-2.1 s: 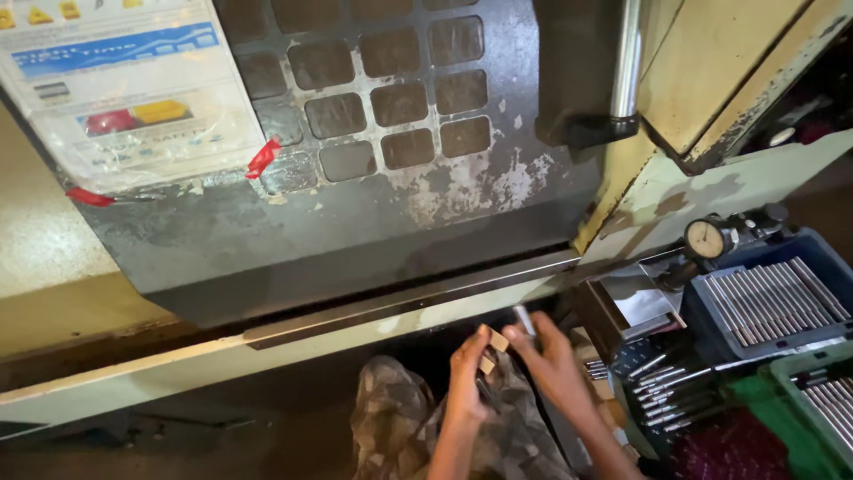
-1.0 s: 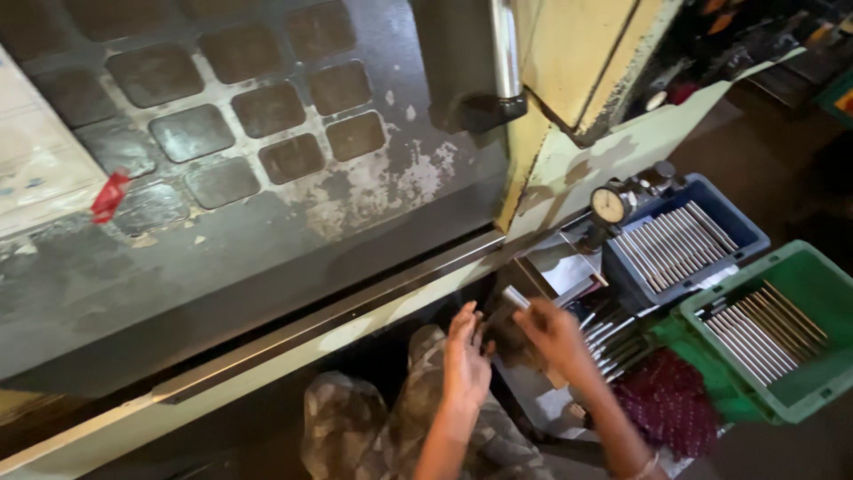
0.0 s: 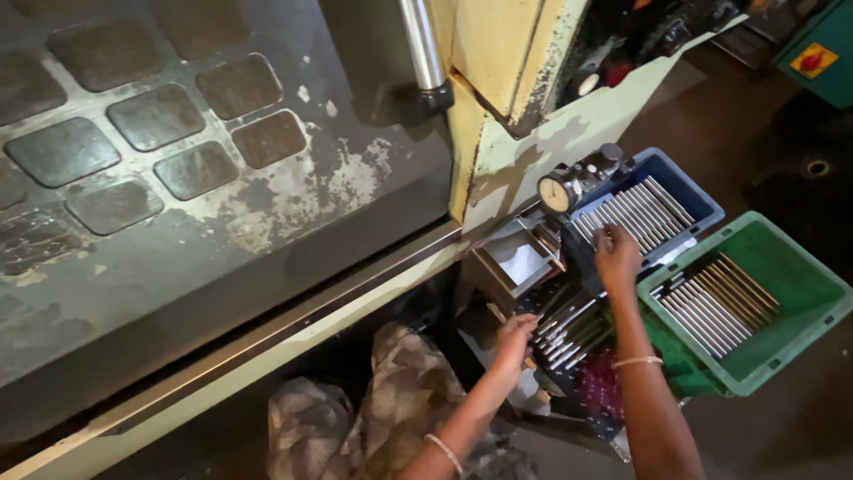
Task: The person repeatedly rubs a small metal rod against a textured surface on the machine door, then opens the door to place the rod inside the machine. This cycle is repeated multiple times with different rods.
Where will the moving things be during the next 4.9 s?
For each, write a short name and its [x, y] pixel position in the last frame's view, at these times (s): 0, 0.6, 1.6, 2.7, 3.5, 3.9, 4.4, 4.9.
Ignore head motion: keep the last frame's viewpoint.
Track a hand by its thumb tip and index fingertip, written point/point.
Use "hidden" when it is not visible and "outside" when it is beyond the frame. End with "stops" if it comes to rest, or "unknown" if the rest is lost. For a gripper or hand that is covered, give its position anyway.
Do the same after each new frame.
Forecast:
small shiny metal rod: hidden hidden [549, 321] [535, 366] [544, 340] [507, 260] [288, 130] [280, 118]
left hand: [534, 322]/[535, 317] [523, 333]/[525, 320] [558, 335]/[553, 316] [483, 322]/[482, 306] [491, 330]/[498, 292] [324, 224]/[310, 199] [232, 131]/[159, 93] [236, 136]/[174, 100]
right hand: [594, 222]/[602, 218] [567, 297]/[564, 291] [555, 292]/[547, 305] [510, 334]/[503, 315] [533, 314]/[526, 300] [489, 233]/[483, 213] [259, 115]/[243, 76] [256, 100]/[242, 60]

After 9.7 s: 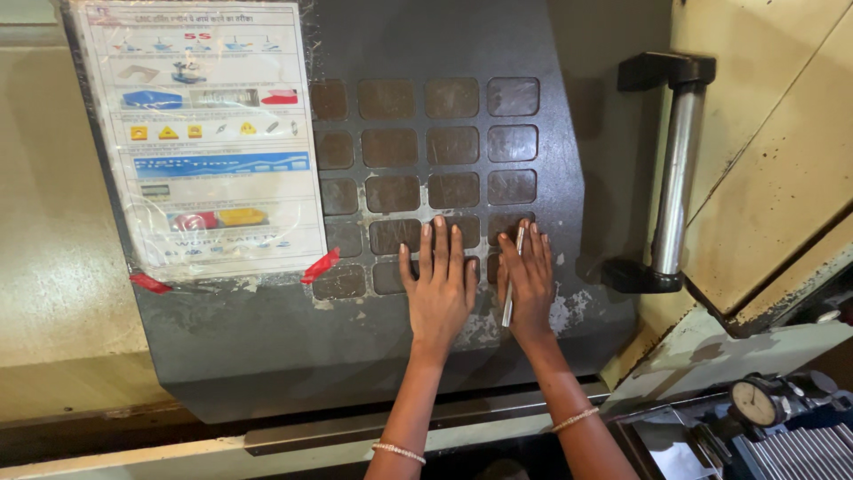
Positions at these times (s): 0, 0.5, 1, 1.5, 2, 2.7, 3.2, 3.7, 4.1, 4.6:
small shiny metal rod: [513, 277] [513, 277] [516, 291] [518, 290] [526, 273] [514, 256] [523, 260] [509, 267] stops
left hand: [470, 262]/[454, 229] [472, 262]/[453, 228] [471, 263]/[455, 227] [473, 276]/[475, 250] [480, 278]/[475, 262] [473, 272]/[464, 256] [470, 268]/[464, 247] [478, 263]/[456, 226] stops
right hand: [503, 257]/[504, 234] [504, 258]/[504, 234] [501, 272]/[510, 243] [512, 268]/[492, 264] [567, 258]/[524, 254] [547, 235]/[526, 248] [524, 249]/[499, 241] [495, 256]/[498, 233] stops

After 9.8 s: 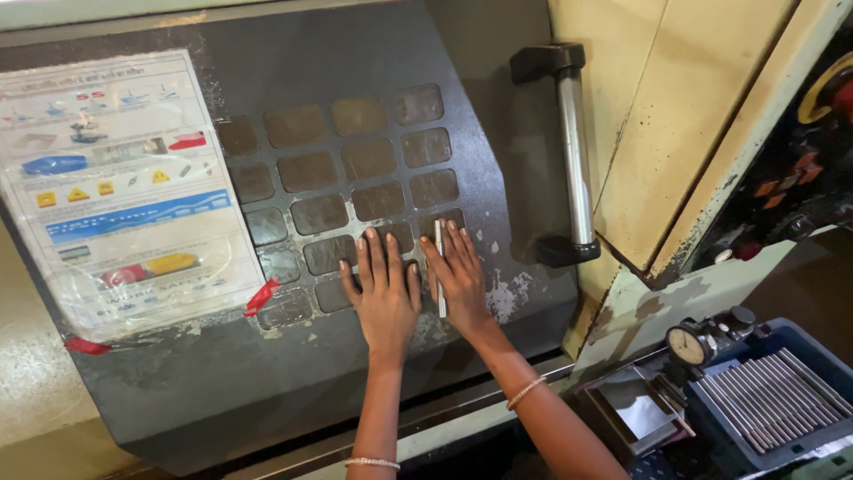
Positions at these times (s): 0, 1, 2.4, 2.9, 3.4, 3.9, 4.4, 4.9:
small shiny metal rod: [440, 268] [439, 276] [445, 280] [440, 289] [439, 290] [449, 310] [455, 324] [504, 329]
right hand: [431, 263]/[426, 237] [428, 272]/[425, 242] [428, 271]/[431, 243] [426, 281]/[422, 257] [427, 283]/[421, 258] [438, 306]/[430, 280] [444, 315]/[437, 294] [509, 312]/[484, 292]

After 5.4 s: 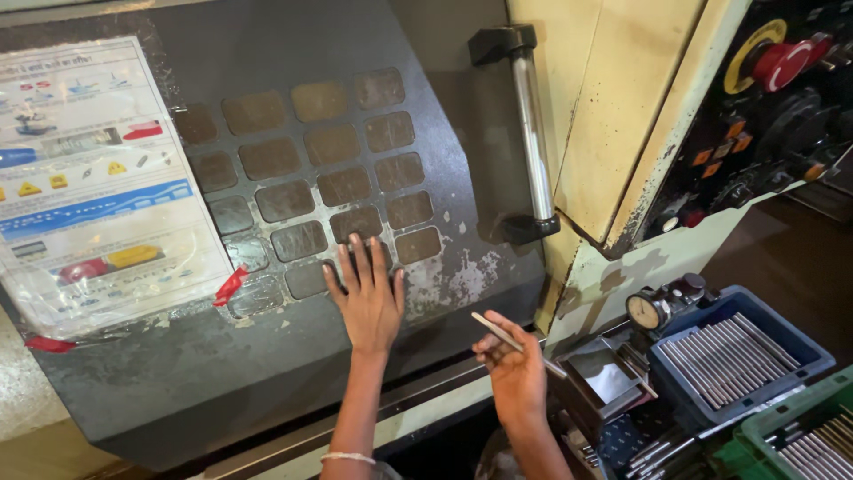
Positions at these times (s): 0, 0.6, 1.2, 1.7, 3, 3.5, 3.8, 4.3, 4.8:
small shiny metal rod: [518, 345] [585, 358] [616, 371] [599, 372] stops
left hand: [398, 270]/[365, 238] [520, 224]/[504, 209] [549, 175]/[538, 176] [552, 174]/[541, 175] [551, 174]/[541, 179] [548, 175]/[539, 177] [548, 172]/[537, 174] [548, 175]/[539, 179] [545, 173]/[531, 173]
right hand: [519, 329]/[489, 316] [588, 341]/[559, 322] [634, 353]/[591, 329] [617, 356]/[578, 333] [615, 358]/[577, 335] stops

